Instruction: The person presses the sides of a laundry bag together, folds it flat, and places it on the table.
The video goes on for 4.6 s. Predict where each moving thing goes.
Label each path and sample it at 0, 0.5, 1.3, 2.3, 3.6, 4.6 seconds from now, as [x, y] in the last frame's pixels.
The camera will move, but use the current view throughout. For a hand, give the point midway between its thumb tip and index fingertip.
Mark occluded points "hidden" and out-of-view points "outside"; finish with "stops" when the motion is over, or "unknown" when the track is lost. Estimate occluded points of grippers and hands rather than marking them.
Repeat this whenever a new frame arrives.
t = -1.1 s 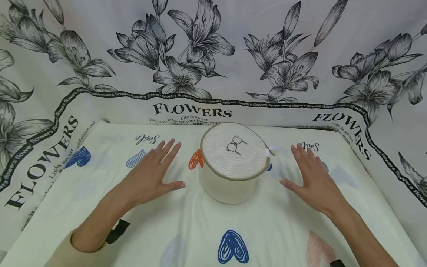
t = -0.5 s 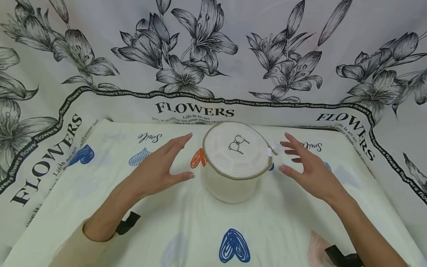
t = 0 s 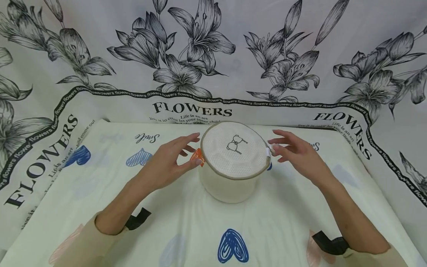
round white mesh laundry bag: [234, 159] [234, 158] [233, 160] [234, 164] [232, 169] [229, 172]
left hand: [195, 148] [201, 147] [201, 146] [204, 152] [206, 160] [205, 162]
right hand: [268, 140] [260, 143] [257, 148] [256, 156] [252, 166] [248, 170]

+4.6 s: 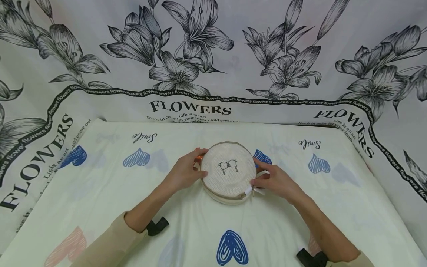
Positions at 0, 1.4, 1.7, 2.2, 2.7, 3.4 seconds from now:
left hand: [203, 162] [207, 167] [218, 173] unknown
right hand: [248, 170] [243, 169] [232, 175] [229, 179] stops

